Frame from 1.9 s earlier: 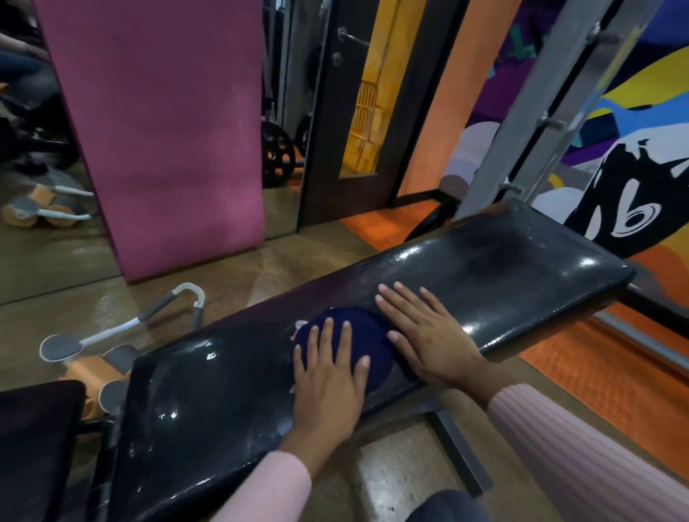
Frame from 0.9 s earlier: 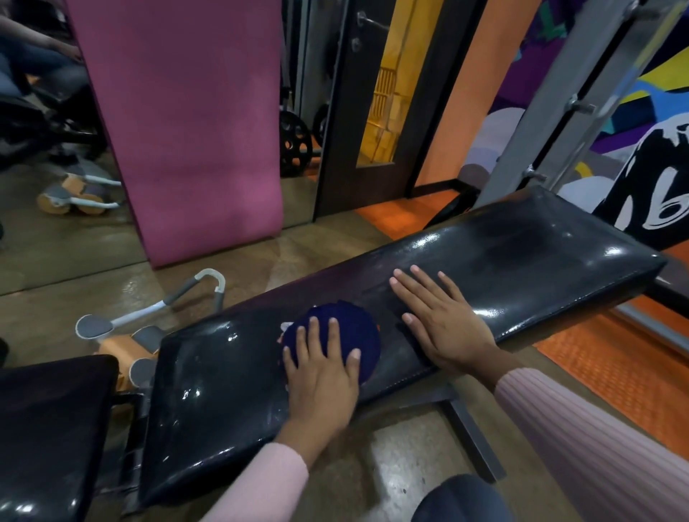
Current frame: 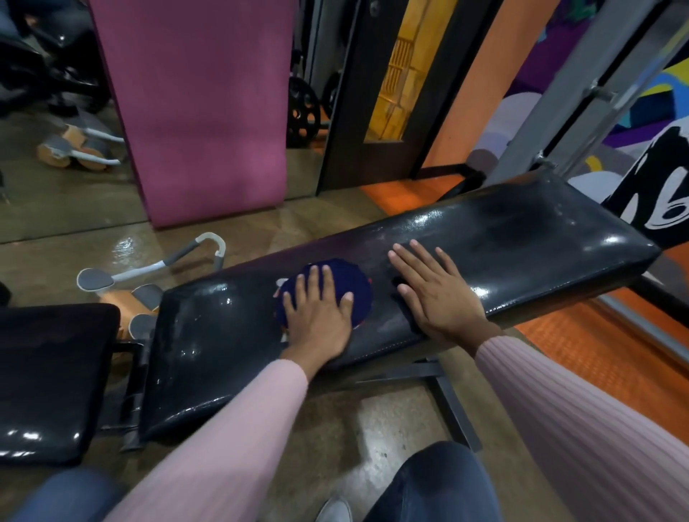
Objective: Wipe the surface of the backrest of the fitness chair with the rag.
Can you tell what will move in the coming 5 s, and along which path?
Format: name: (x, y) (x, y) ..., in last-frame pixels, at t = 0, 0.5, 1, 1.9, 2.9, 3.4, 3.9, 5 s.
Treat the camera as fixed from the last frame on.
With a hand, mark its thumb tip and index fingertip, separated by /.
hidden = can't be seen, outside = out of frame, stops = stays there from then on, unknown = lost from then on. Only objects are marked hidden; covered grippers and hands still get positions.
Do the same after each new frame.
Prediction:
round dark blue rag: (323, 297) (312, 295) (310, 286) (338, 275) (335, 264) (333, 265) (329, 286) (298, 305)
left hand: (347, 292)/(324, 266) (334, 290)/(313, 267) (332, 280)/(313, 259) (360, 271)/(343, 246) (356, 258)/(338, 238) (354, 258)/(337, 238) (351, 281)/(334, 255) (323, 297)/(298, 273)
right hand: (404, 283)/(397, 251) (404, 283)/(395, 253) (403, 283)/(394, 255) (403, 283)/(395, 254) (402, 286)/(394, 257) (401, 285)/(393, 257) (402, 285)/(394, 257) (383, 305)/(376, 272)

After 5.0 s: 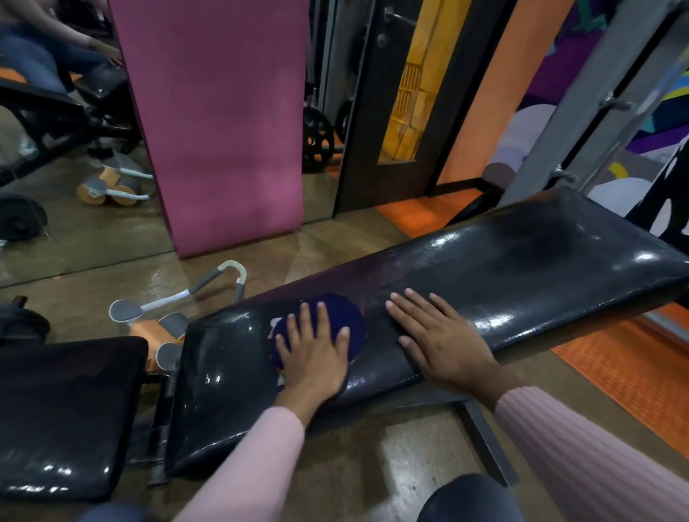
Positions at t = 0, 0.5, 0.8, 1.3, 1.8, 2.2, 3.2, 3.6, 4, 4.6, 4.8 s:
round dark blue rag: (318, 335) (303, 352) (342, 346) (330, 358) (322, 365) (312, 392) (276, 403) (227, 415) (218, 393) (224, 404) (297, 375)
left hand: (342, 326)/(317, 302) (325, 342)/(298, 317) (368, 336)/(341, 309) (357, 346)/(328, 319) (354, 354)/(325, 323) (345, 387)/(310, 350) (305, 389)/(271, 361) (254, 394)/(217, 376) (238, 372)/(206, 358) (247, 381)/(212, 369) (327, 364)/(296, 334)
right hand: (403, 333)/(394, 300) (400, 334)/(393, 297) (368, 319)/(362, 285) (363, 330)/(357, 297) stops

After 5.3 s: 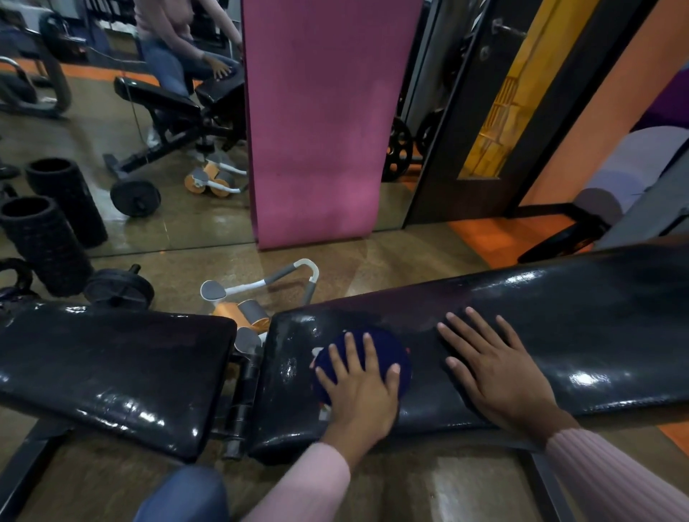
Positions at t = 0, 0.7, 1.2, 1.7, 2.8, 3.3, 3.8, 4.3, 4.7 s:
round dark blue rag: (362, 370) (336, 327) (325, 317) (347, 314) (334, 318) (347, 320) (355, 323) (376, 329) (318, 353)
left hand: (392, 360)/(362, 330) (362, 317)/(337, 300) (349, 305)/(331, 293) (370, 301)/(354, 288) (359, 311)/(342, 294) (370, 314)/(354, 294) (377, 317)/(361, 294) (405, 324)/(386, 299) (341, 345)/(321, 321)
right hand: (452, 354)/(446, 324) (436, 360)/(427, 331) (435, 358)/(424, 327) stops

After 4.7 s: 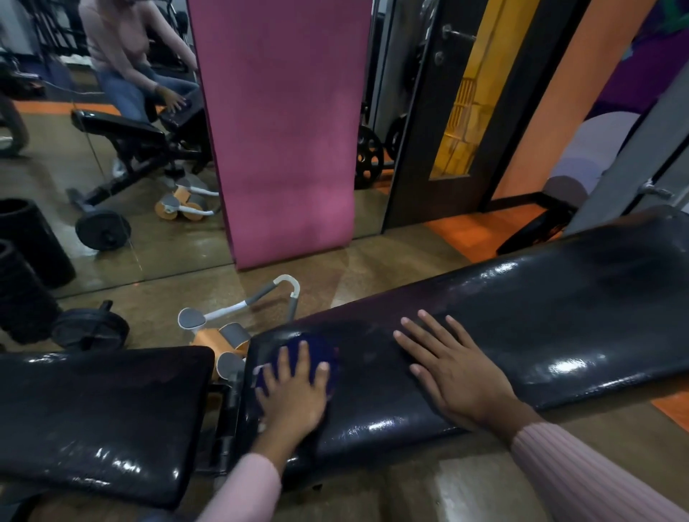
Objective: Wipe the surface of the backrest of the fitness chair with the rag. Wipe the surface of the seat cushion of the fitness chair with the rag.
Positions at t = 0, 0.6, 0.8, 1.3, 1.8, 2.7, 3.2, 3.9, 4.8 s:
round dark blue rag: (298, 372) (321, 376) (297, 351) (268, 392) (267, 408) (123, 450) (138, 438) (116, 444) (146, 428)
left hand: (321, 361)/(299, 339) (345, 362)/(326, 335) (321, 341)/(304, 323) (288, 415)/(282, 375) (191, 423)/(199, 387) outside/(8, 353) outside/(3, 357) stops
right hand: (415, 363)/(402, 331) (373, 366)/(358, 331) (368, 352)/(354, 316) (274, 410)/(254, 380) (232, 440)/(241, 398) (85, 483)/(116, 428) (115, 440)/(138, 398) (84, 461)/(99, 411) (126, 427)/(144, 387)

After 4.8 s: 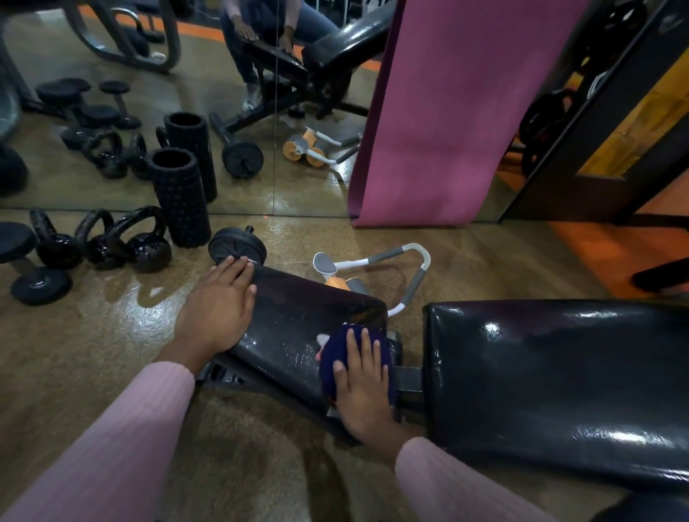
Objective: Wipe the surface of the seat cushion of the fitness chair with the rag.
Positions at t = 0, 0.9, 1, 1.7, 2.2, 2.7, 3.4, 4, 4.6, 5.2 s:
round dark blue rag: (355, 366) (362, 346) (354, 361) (365, 369) (364, 365) (373, 352) (359, 326) (370, 338) (370, 315) (361, 309)
right hand: (340, 359)/(352, 327) (347, 340)/(363, 314) (338, 361)/(347, 326) (355, 366)/(365, 333) (354, 363)/(365, 330) (362, 348)/(377, 319) (342, 325)/(352, 297) (364, 339)/(366, 310) (365, 311)/(369, 293) (349, 298)/(357, 281)

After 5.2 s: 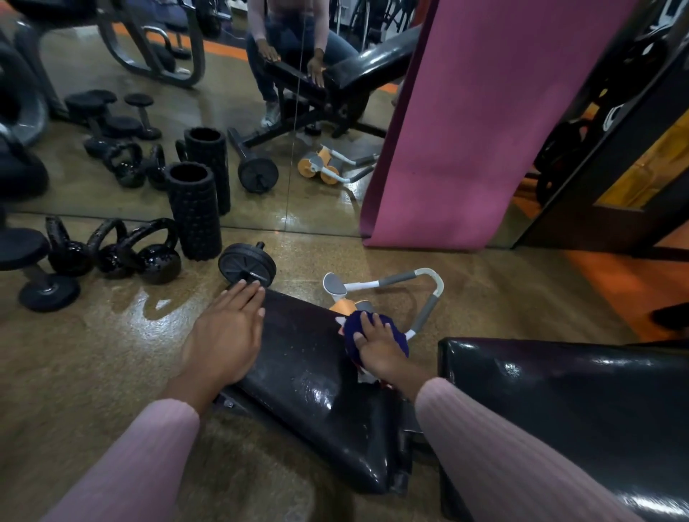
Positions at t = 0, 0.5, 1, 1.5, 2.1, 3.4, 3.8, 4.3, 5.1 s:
round dark blue rag: (375, 340) (376, 343) (372, 348) (347, 342) (344, 371) (368, 373) (364, 379) (366, 372) (332, 420)
right hand: (362, 329)/(371, 309) (357, 334)/(365, 311) (354, 336)/(363, 313) (327, 332)/(335, 306) (324, 368)/(325, 332) (348, 361)/(361, 334) (348, 372)/(356, 340) (345, 366)/(354, 334) (311, 439)/(304, 392)

